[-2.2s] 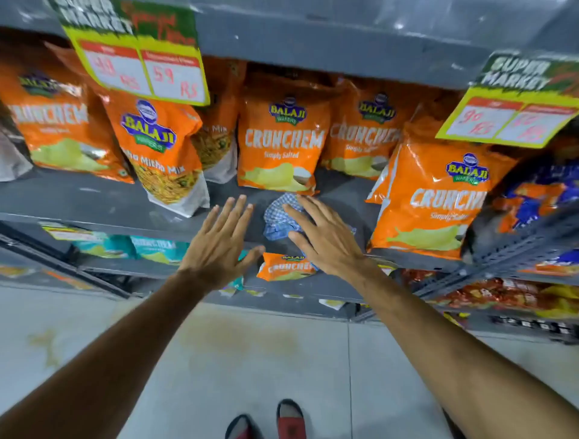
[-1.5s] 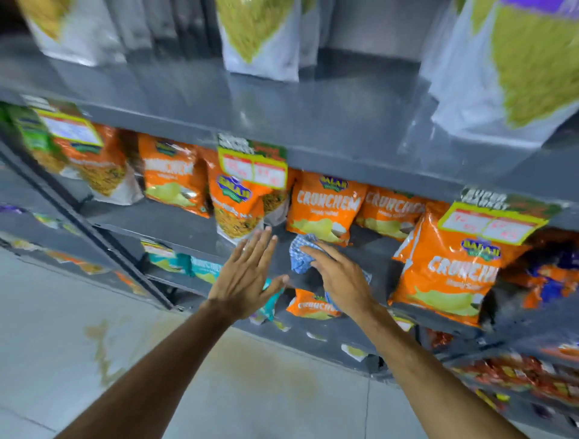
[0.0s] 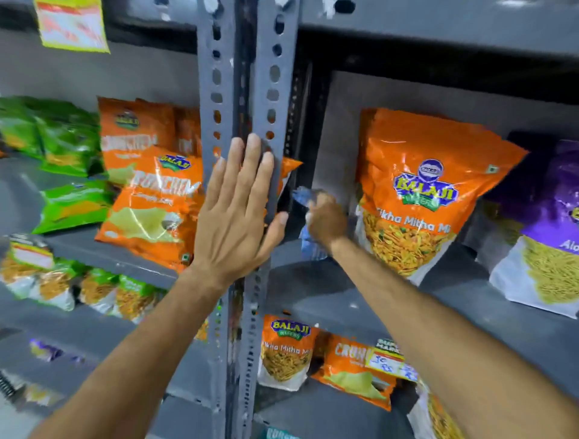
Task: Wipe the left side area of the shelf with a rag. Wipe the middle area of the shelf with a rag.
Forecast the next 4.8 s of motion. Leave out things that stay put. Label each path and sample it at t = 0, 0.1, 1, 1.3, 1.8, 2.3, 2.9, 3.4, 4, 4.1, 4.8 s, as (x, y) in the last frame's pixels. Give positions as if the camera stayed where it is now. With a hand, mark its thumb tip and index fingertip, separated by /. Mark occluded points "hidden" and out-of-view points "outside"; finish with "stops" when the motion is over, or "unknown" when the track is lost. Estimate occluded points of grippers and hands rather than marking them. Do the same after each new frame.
blue checkered rag: (308, 234) (312, 230) (314, 252) (313, 231) (315, 300) (299, 345) (372, 311) (365, 262) (389, 318) (410, 323) (434, 259)
left hand: (279, 203)/(256, 151) (278, 204)/(257, 150) (277, 204)/(258, 151) (279, 208)/(259, 156) (278, 206)/(257, 152) (279, 205)/(256, 152) (277, 204)/(254, 151) (278, 207)/(255, 152) (357, 287)/(335, 247) (364, 294)/(334, 255) (369, 297)/(332, 260)
right hand: (311, 204)/(313, 205) (316, 206)/(321, 204) (311, 222)/(306, 219) (308, 214)/(312, 215) (290, 264)/(265, 254) (288, 290)/(276, 273) (393, 327)/(358, 288) (326, 255)/(319, 240) (402, 326)/(383, 302) (426, 333)/(403, 308) (423, 223)/(419, 232)

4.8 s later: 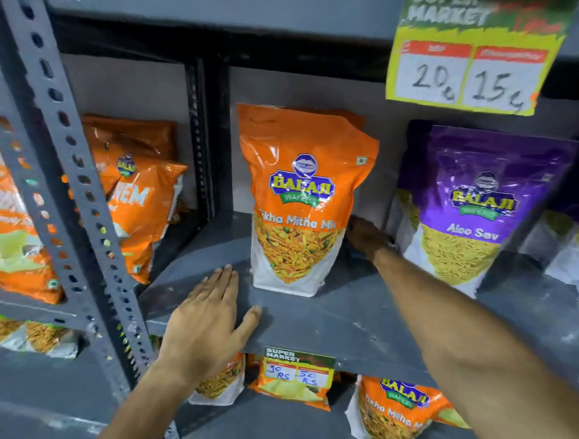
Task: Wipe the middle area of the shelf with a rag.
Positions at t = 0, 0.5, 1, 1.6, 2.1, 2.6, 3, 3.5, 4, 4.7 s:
blue checkered rag: (355, 253) (362, 286) (401, 323) (415, 352) (390, 368) (387, 311) (500, 369) (496, 342) (554, 319) (517, 297)
left hand: (257, 305)/(232, 268) (257, 306)/(233, 269) (258, 305)/(231, 270) (256, 305)/(230, 271) (258, 306)/(231, 271) (317, 359)/(309, 306) (406, 375)/(375, 295) (488, 410)/(423, 305) (519, 395)/(449, 301) (516, 392)/(451, 304)
right hand: (339, 217)/(341, 226) (347, 256)/(329, 250) (384, 292)/(363, 277) (393, 310)/(370, 292) (371, 338)/(347, 324) (385, 316)/(374, 293) (489, 327)/(470, 305) (502, 342)/(481, 315) (553, 291)/(534, 274) (499, 271)/(479, 263)

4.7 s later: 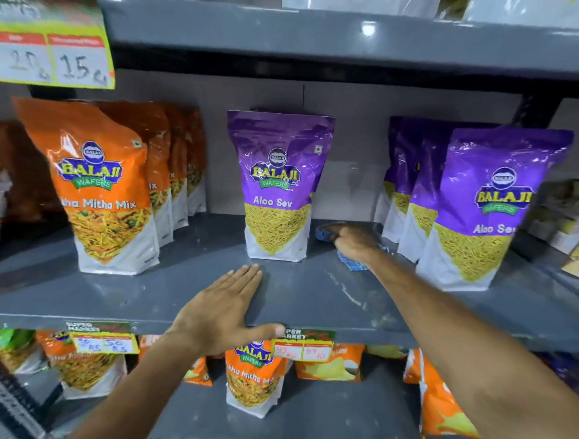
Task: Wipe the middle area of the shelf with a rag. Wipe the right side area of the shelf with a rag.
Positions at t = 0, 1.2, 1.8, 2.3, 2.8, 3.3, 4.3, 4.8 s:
blue checkered rag: (346, 257) (347, 246) (337, 254) (328, 283) (335, 359) (444, 337) (480, 258) (485, 259)
left hand: (279, 328)/(262, 266) (280, 328)/(262, 261) (281, 328)/(262, 267) (281, 331)/(260, 269) (279, 330)/(263, 269) (427, 357)/(380, 275) (462, 338)/(397, 267) (457, 336)/(398, 268)
right hand: (330, 237)/(318, 232) (334, 225)/(329, 226) (328, 236)/(323, 232) (332, 280)/(315, 266) (331, 346)/(305, 332) (447, 327)/(426, 307) (476, 234)/(466, 231) (464, 229)/(451, 233)

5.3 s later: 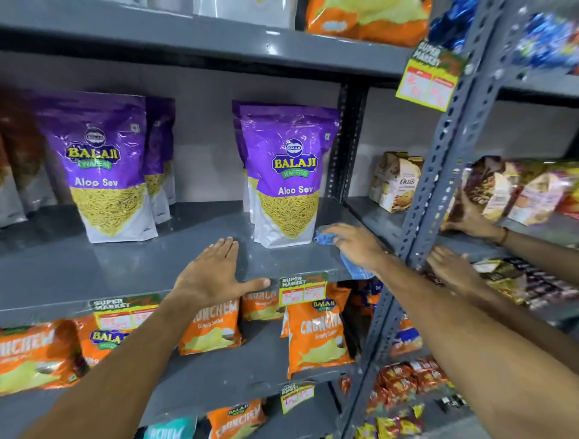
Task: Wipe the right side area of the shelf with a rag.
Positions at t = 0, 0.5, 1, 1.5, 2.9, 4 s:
blue checkered rag: (346, 259) (361, 288) (346, 235) (339, 222) (181, 280) (222, 373)
left hand: (269, 280)/(235, 237) (266, 282)/(235, 239) (267, 280)/(236, 235) (265, 281)/(236, 233) (154, 331)/(132, 276) (215, 400)/(194, 375)
right hand: (339, 241)/(324, 233) (359, 269)/(343, 249) (331, 214)/(334, 214) (311, 196)/(314, 199) (160, 274)/(159, 262) (217, 385)/(211, 372)

